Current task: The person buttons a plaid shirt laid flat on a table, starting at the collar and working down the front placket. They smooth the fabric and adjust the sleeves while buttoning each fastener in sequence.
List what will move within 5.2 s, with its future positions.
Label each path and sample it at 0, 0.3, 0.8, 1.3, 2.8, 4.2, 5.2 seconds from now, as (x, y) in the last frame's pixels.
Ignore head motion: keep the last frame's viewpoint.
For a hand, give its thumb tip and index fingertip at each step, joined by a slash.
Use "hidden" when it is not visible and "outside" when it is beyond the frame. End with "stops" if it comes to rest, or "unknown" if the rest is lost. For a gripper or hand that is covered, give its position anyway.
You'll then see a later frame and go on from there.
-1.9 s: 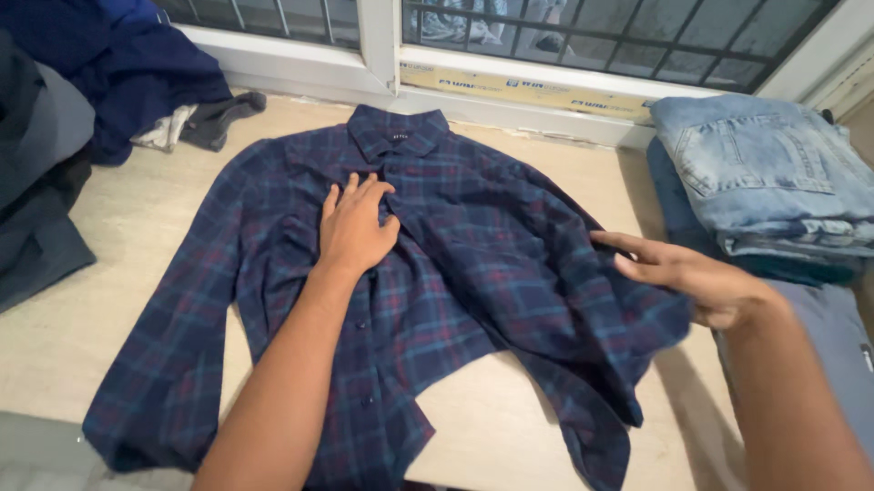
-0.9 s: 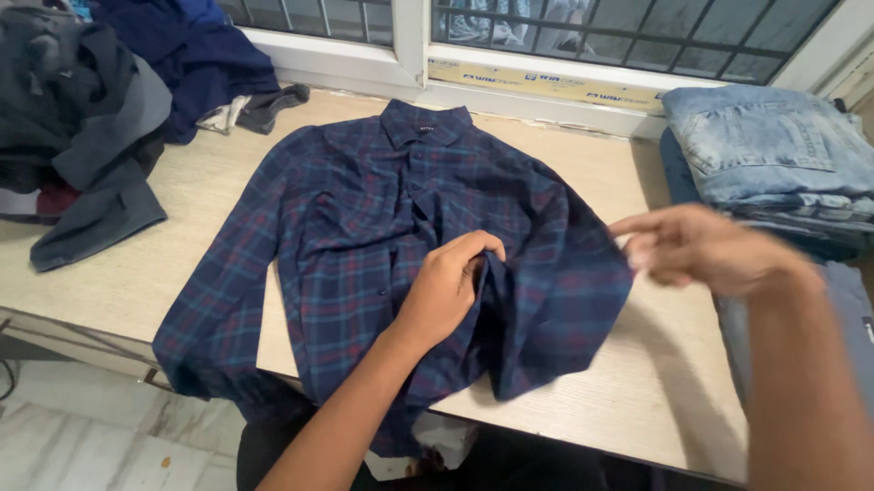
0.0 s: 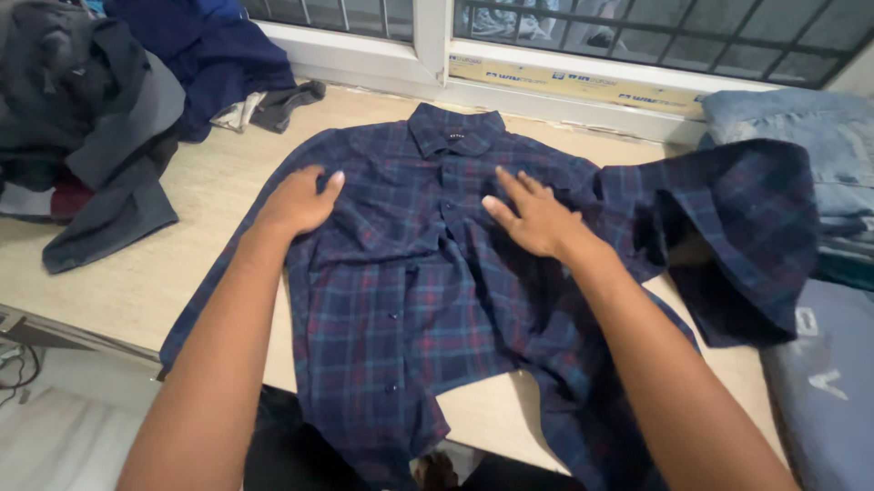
navy plaid shirt: (448, 252) (445, 219) (438, 196) (430, 216) (409, 261) (437, 219) (435, 195)
left hand: (341, 177)/(323, 165) (333, 167)/(318, 136) (306, 123)/(294, 127) (278, 228)/(271, 232) (294, 351)/(287, 336) (387, 157)/(379, 129) (482, 216)/(475, 208)
right hand: (484, 203)/(497, 168) (465, 178)/(480, 148) (464, 152)/(476, 130) (318, 373)/(305, 307) (409, 325)/(424, 273) (460, 162)/(480, 136) (532, 113)/(543, 123)

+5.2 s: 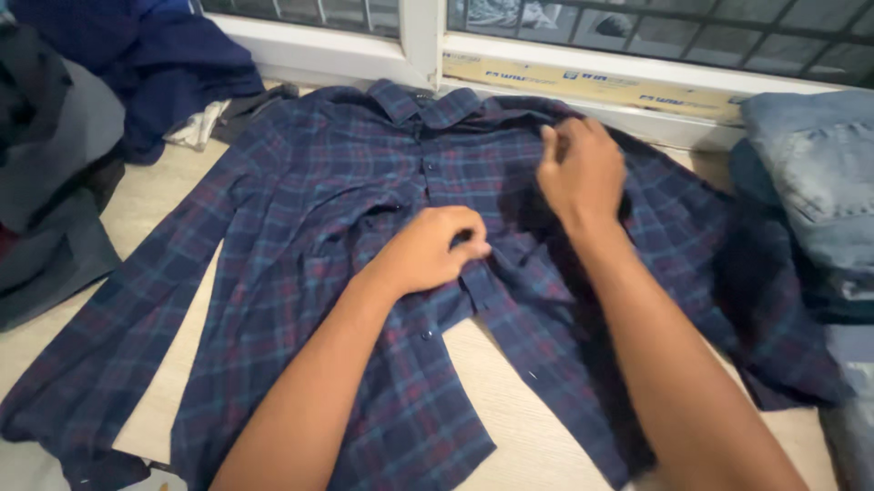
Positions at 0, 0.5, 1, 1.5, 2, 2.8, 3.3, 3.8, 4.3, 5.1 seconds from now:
navy plaid shirt: (430, 225) (429, 249) (434, 233) (435, 242) (444, 253) (434, 252) (443, 282) (458, 324) (462, 351) (435, 301)
left hand: (487, 253)/(479, 244) (506, 318)/(510, 288) (463, 215)/(458, 203) (461, 201)/(456, 180) (511, 310)/(501, 295) (441, 202)/(435, 195) (427, 345)/(432, 321) outside/(474, 456) (475, 455)/(460, 433) (416, 345)/(408, 326)
right hand: (546, 125)/(558, 136) (582, 263)/(583, 211) (523, 278)/(526, 267) (524, 275)/(528, 271) (632, 297)/(630, 307) (721, 413)/(750, 369) (544, 448)/(537, 408) outside outside/(578, 460) (442, 272)/(445, 235)

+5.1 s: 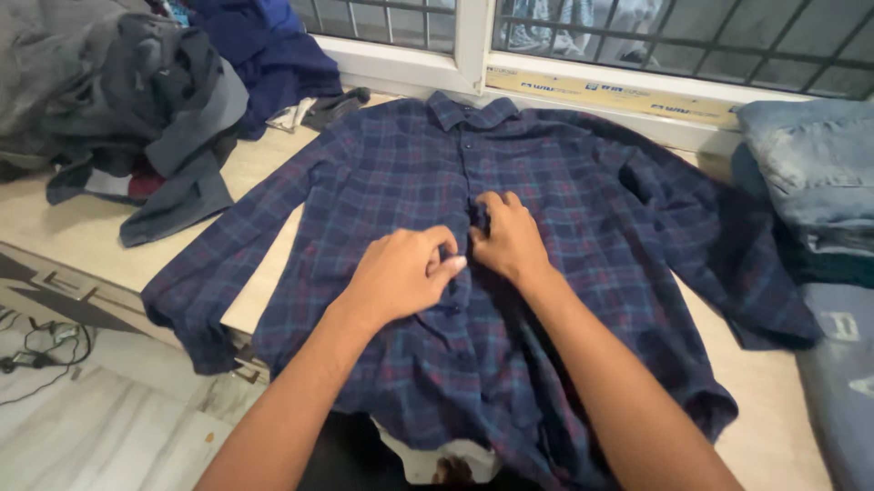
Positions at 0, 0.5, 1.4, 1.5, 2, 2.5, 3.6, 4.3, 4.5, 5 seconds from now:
left hand: (454, 267)/(448, 254) (469, 225)/(465, 207) (472, 215)/(469, 208) (475, 216)/(468, 210) (472, 216)/(469, 209) (465, 217)/(466, 207) (471, 220)/(467, 214) (477, 208)/(477, 203) (475, 214)/(477, 206) (478, 217)/(475, 209)
right hand: (475, 231)/(479, 200) (486, 225)/(481, 212) (482, 219)/(484, 212) (484, 214)/(484, 205) (487, 212)/(481, 210) (486, 214)/(486, 204) (488, 211)/(488, 199) (511, 201)/(508, 190) (498, 210)/(494, 197) (488, 208)/(488, 192)

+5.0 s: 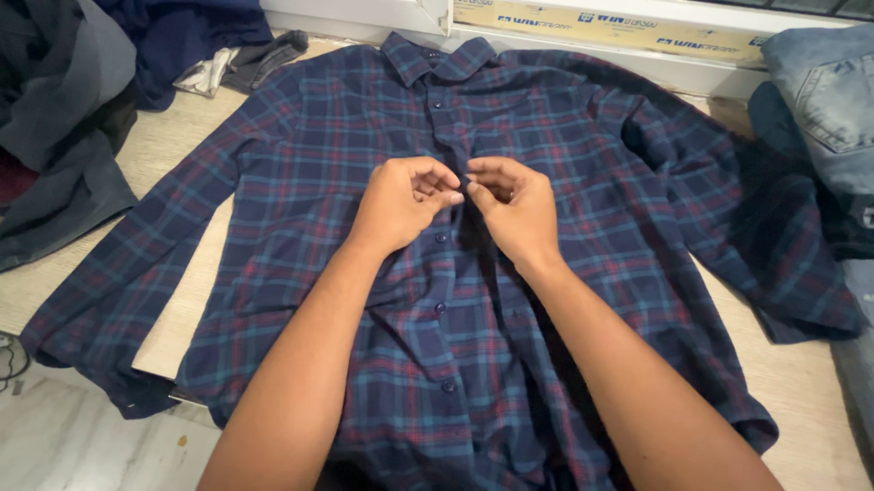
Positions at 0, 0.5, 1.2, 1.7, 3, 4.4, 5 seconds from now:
navy plaid shirt: (451, 232) (451, 233) (448, 231) (448, 231) (452, 234) (432, 163) (445, 170)
left hand: (459, 197)/(454, 186) (456, 192)/(447, 188) (453, 190)/(448, 178) (456, 183)/(446, 171) (458, 180)/(440, 172) (416, 122)/(419, 100) (440, 164)/(426, 155)
right hand: (470, 184)/(469, 165) (468, 188)/(473, 160) (467, 187)/(470, 162) (459, 195)/(460, 165) (470, 176)/(468, 177) (457, 132)/(459, 103) (477, 130)/(468, 107)

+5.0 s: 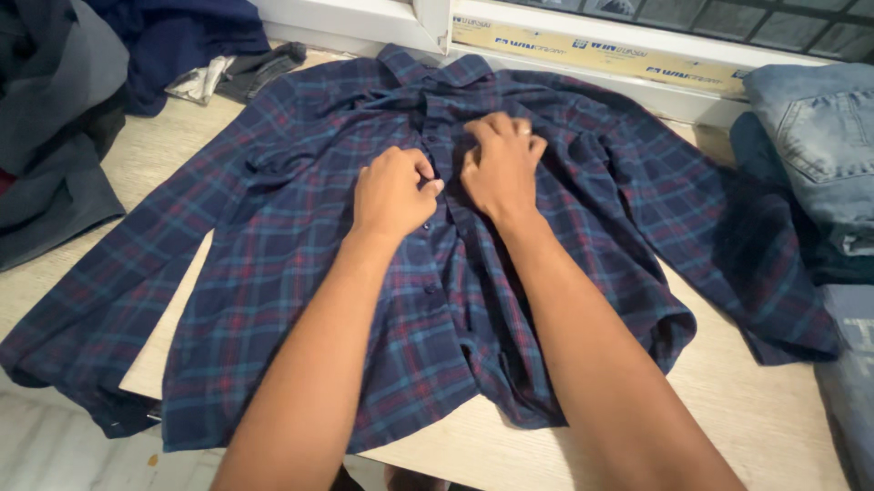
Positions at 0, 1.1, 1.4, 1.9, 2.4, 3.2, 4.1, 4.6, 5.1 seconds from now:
navy plaid shirt: (444, 191) (440, 200) (445, 204) (450, 205) stops
left hand: (439, 185)/(425, 176) (446, 196)/(439, 187) (442, 206)/(443, 196) (438, 214)/(446, 205) (444, 211)/(441, 199) (440, 205)/(445, 192) (453, 198)/(448, 185) (450, 199)/(446, 186) (448, 193)/(443, 185)
right hand: (475, 153)/(468, 130) (454, 215)/(456, 194) (457, 217)/(459, 199) (479, 191)/(468, 178) (454, 207)/(462, 192) (495, 175)/(492, 168) (466, 195)/(469, 173) (464, 198)/(464, 174) (455, 201)/(459, 179)

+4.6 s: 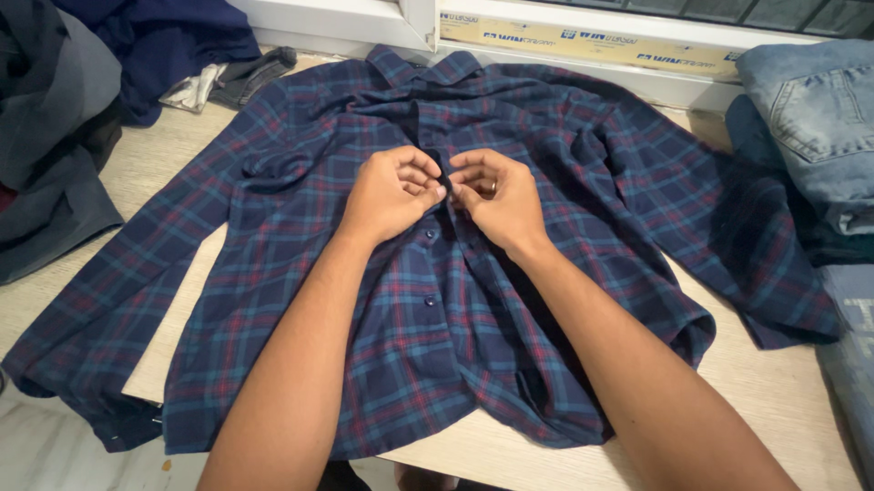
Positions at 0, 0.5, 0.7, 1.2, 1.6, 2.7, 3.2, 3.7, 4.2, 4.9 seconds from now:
navy plaid shirt: (445, 202) (442, 204) (442, 207) (441, 205) (443, 205) (446, 205) (439, 201) (428, 181) (421, 153) (429, 167)
left hand: (440, 191)/(435, 178) (438, 185)/(432, 178) (451, 186)/(432, 175) (440, 185)/(429, 175) (438, 184)/(413, 172) (441, 197)/(422, 181) (408, 182)/(400, 149) (401, 147)/(399, 118) (390, 115)/(385, 89) (430, 166)/(417, 151)
right hand: (454, 190)/(453, 166) (446, 193)/(448, 170) (445, 192)/(447, 170) (442, 191)/(450, 167) (448, 188)/(453, 175) (455, 184)/(455, 177) (476, 181)/(467, 168) (455, 161)/(457, 131) (446, 127)/(448, 100) (438, 131)/(438, 107)

